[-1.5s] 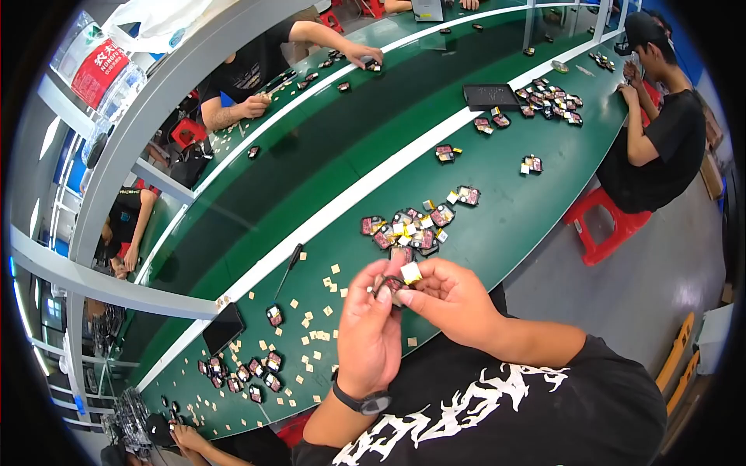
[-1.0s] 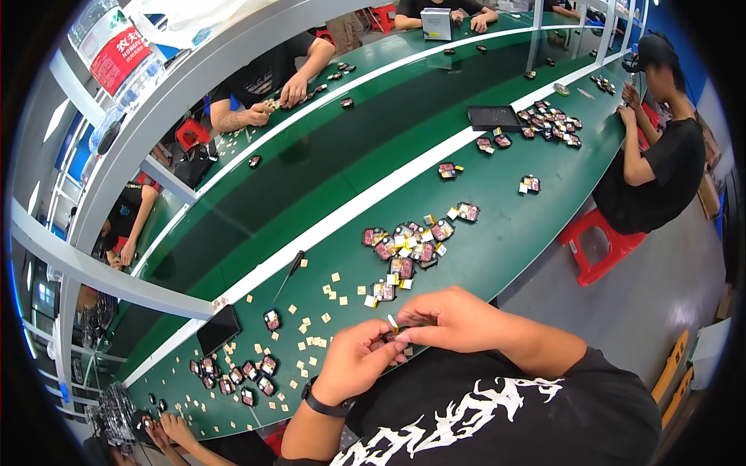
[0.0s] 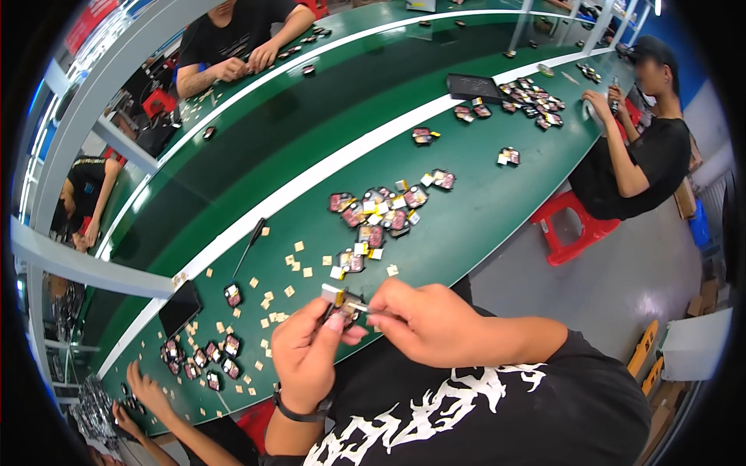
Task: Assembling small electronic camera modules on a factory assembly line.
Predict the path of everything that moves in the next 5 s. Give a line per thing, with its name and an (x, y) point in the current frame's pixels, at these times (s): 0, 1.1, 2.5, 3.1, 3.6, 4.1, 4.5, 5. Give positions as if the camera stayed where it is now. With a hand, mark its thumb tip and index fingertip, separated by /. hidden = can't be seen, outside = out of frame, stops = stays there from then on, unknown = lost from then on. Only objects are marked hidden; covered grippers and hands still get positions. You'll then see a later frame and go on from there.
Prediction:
black camera module with battery: (343, 311) (361, 308) (355, 303) (351, 310) (351, 317) (295, 330) (203, 358) hidden
black camera module with battery: (351, 262) (351, 262) (351, 262) (351, 262) (351, 262) (351, 262) (348, 266) (342, 291)
metal tweezers: (364, 309) (378, 299) hidden hidden hidden (388, 267) (360, 281) (360, 294)
left hand: (336, 316)/(342, 298) (364, 313)/(359, 296) (354, 316)/(353, 295) (347, 319)/(345, 304) (346, 323)/(347, 306) (296, 336)/(287, 320) (218, 368)/(207, 357) (230, 355)/(214, 344)
right hand: (377, 322)/(381, 307) (381, 305)/(386, 299) (367, 302)/(374, 298) (362, 312)/(363, 301) (378, 327)/(367, 321) (387, 279)/(385, 265) (371, 274)/(349, 260) (353, 302)/(337, 280)

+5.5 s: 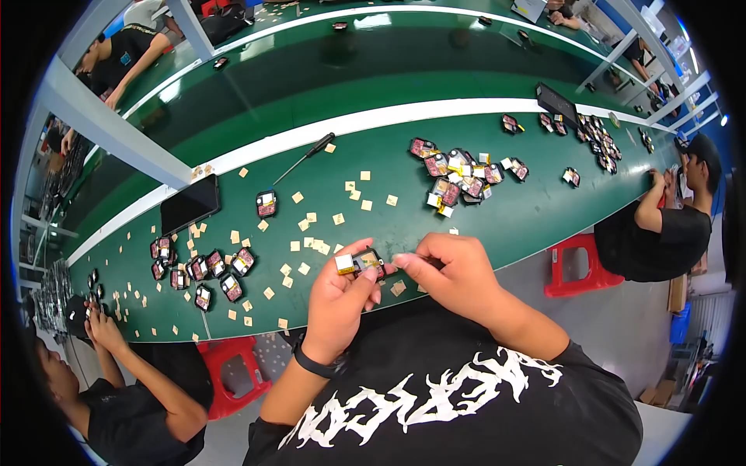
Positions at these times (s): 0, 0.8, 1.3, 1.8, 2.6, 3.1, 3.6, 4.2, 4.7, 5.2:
black camera module with battery: (367, 263) (380, 266) (382, 277) (383, 272) (390, 266) (383, 274) (372, 274) (227, 261) hidden hidden
black camera module with battery: (437, 165) (437, 165) (437, 165) (437, 165) (437, 165) (437, 165) (437, 165) (432, 171) (417, 181) (392, 242)
left hand: (371, 271)/(370, 242) (384, 282)/(382, 246) (380, 285)/(390, 251) (386, 279)/(387, 252) (388, 279)/(394, 241) (387, 285)/(391, 252) (378, 284)/(381, 268) (230, 264)/(229, 252) (294, 243)/(283, 220) (385, 250)/(385, 232)
right hand: (405, 263)/(419, 264) (409, 276)/(421, 274) (423, 258)/(427, 259) (408, 283)/(400, 264) (399, 276)/(398, 270) (391, 271)/(398, 263) (382, 278)/(392, 277) (432, 191)/(433, 169) (417, 198)/(409, 166) (434, 242)/(448, 256)

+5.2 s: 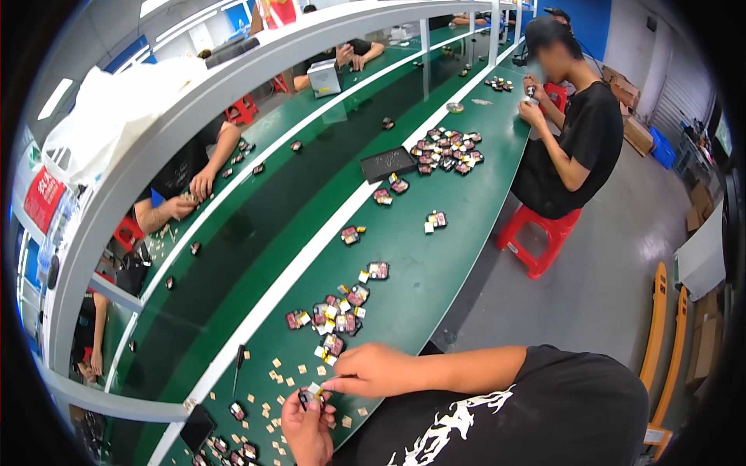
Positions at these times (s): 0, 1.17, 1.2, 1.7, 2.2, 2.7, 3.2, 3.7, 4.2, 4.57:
black camera module with battery: (310, 398) (318, 411) (318, 411) (321, 411) (321, 409) (324, 404) (333, 410) (315, 429) (244, 447) hidden
metal tweezers: hidden (332, 403) (331, 403) (333, 405) (336, 398) (334, 397) (336, 384) (337, 371) (339, 358) (335, 357)
left hand: (315, 402)/(311, 388) (327, 414)/(317, 397) (327, 414)/(316, 397) (326, 415)/(320, 397) (330, 411)/(322, 393) (332, 410)/(320, 387) (342, 420)/(334, 394) (323, 437)/(308, 407) (242, 452)/(234, 444) (258, 432)/(229, 419)
right hand: (329, 387)/(356, 381) (349, 400)/(349, 396) (350, 400)/(350, 397) (346, 405)/(347, 398) (339, 402)/(339, 396) (336, 405)/(333, 400) (339, 413)/(344, 401) (325, 416)/(330, 415) (343, 357)/(320, 343) (342, 350)/(323, 343)

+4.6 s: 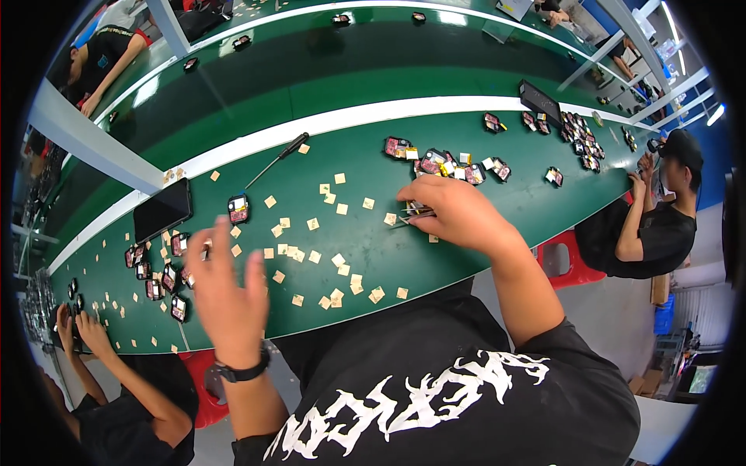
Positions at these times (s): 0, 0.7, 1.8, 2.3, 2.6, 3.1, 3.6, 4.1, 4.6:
black camera module with battery: (417, 209) (357, 237) (347, 266) (351, 272) (351, 274) (353, 279) (363, 278) (369, 287) (267, 276)
metal tweezers: (406, 221) (374, 226) (377, 253) (373, 268) (370, 275) (381, 270) (380, 276) (411, 254) (437, 235)
left hand: (246, 259)/(223, 222) (365, 240)/(351, 201) (359, 270)/(358, 252) (362, 278)/(365, 262) (357, 284)/(371, 263) (358, 286)/(362, 268) (362, 287)/(365, 269) (369, 300)/(373, 281) (272, 280)/(268, 256)
right hand: (419, 218)/(404, 197) (371, 236)/(372, 214) (400, 266)/(396, 249) (405, 279)/(389, 266) (403, 286)/(388, 272) (378, 283)/(374, 271) (383, 282)/(380, 277) (375, 289)/(385, 276) (411, 246)/(417, 233)

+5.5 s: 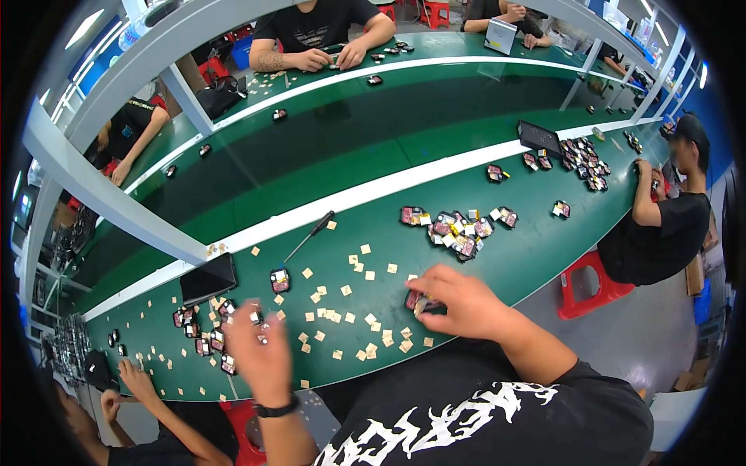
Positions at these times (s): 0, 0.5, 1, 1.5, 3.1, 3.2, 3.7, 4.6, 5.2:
black camera module with battery: (418, 301) (371, 310) (379, 308) (382, 313) (387, 322) (387, 321) (384, 329) (236, 371) (206, 364)
black camera module with battery: (411, 216) (411, 216) (411, 216) (411, 216) (411, 216) (411, 216) (411, 216) (413, 213) (385, 267)
left hand: (273, 320)/(254, 304) (373, 315)/(368, 305) (378, 314)/(373, 292) (375, 309)/(384, 294) (390, 326)/(389, 313) (391, 326)/(390, 313) (387, 337)/(387, 319) (246, 364)/(241, 357) (210, 365)/(197, 357)
right hand: (426, 313)/(414, 281) (423, 301)/(426, 304) (399, 323)/(401, 324) (411, 315)/(413, 316) (401, 323)/(398, 319) (401, 323)/(399, 319) (389, 324)/(394, 314) (419, 222)/(417, 203) (393, 278)/(386, 245)

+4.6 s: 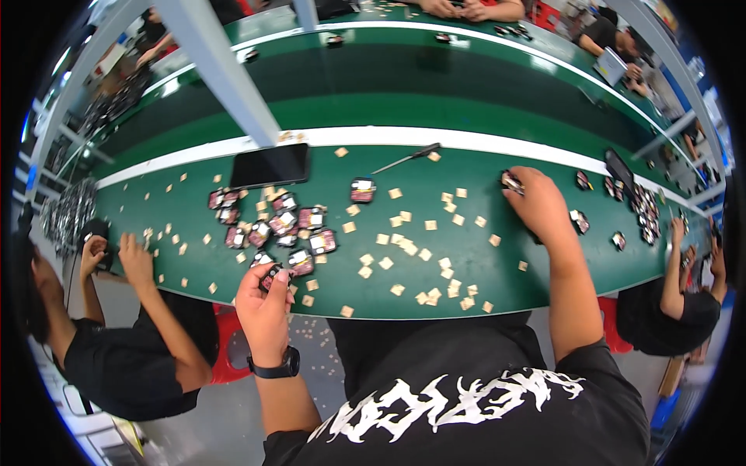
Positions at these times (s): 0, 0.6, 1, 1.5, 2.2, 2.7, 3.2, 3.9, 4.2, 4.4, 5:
black camera module with battery: (273, 278) (230, 261) hidden hidden hidden hidden hidden hidden hidden hidden hidden
black camera module with battery: (511, 181) (487, 217) (475, 279) (505, 283) (522, 266) (489, 257) (485, 251) (497, 289) (513, 306) (519, 310) (484, 286)
left hand: (283, 273)/(277, 264) (232, 263)/(218, 251) (430, 282)/(426, 248) (497, 288)/(498, 264) (512, 276)/(521, 252) (483, 255)/(489, 238) (484, 253)/(485, 239) (496, 292)/(494, 282) (510, 307)/(510, 299) (517, 313)/(518, 304) (480, 294)/(483, 278)
right hand: (511, 192)/(515, 173) (485, 232)/(492, 198) (474, 298)/(484, 267) (543, 291)/(547, 300) (519, 285)/(523, 285) (504, 276)/(511, 270) (496, 276)/(506, 263) (518, 286)/(514, 282) (525, 306)/(522, 301) (530, 312)/(530, 307) (491, 290)/(495, 284)

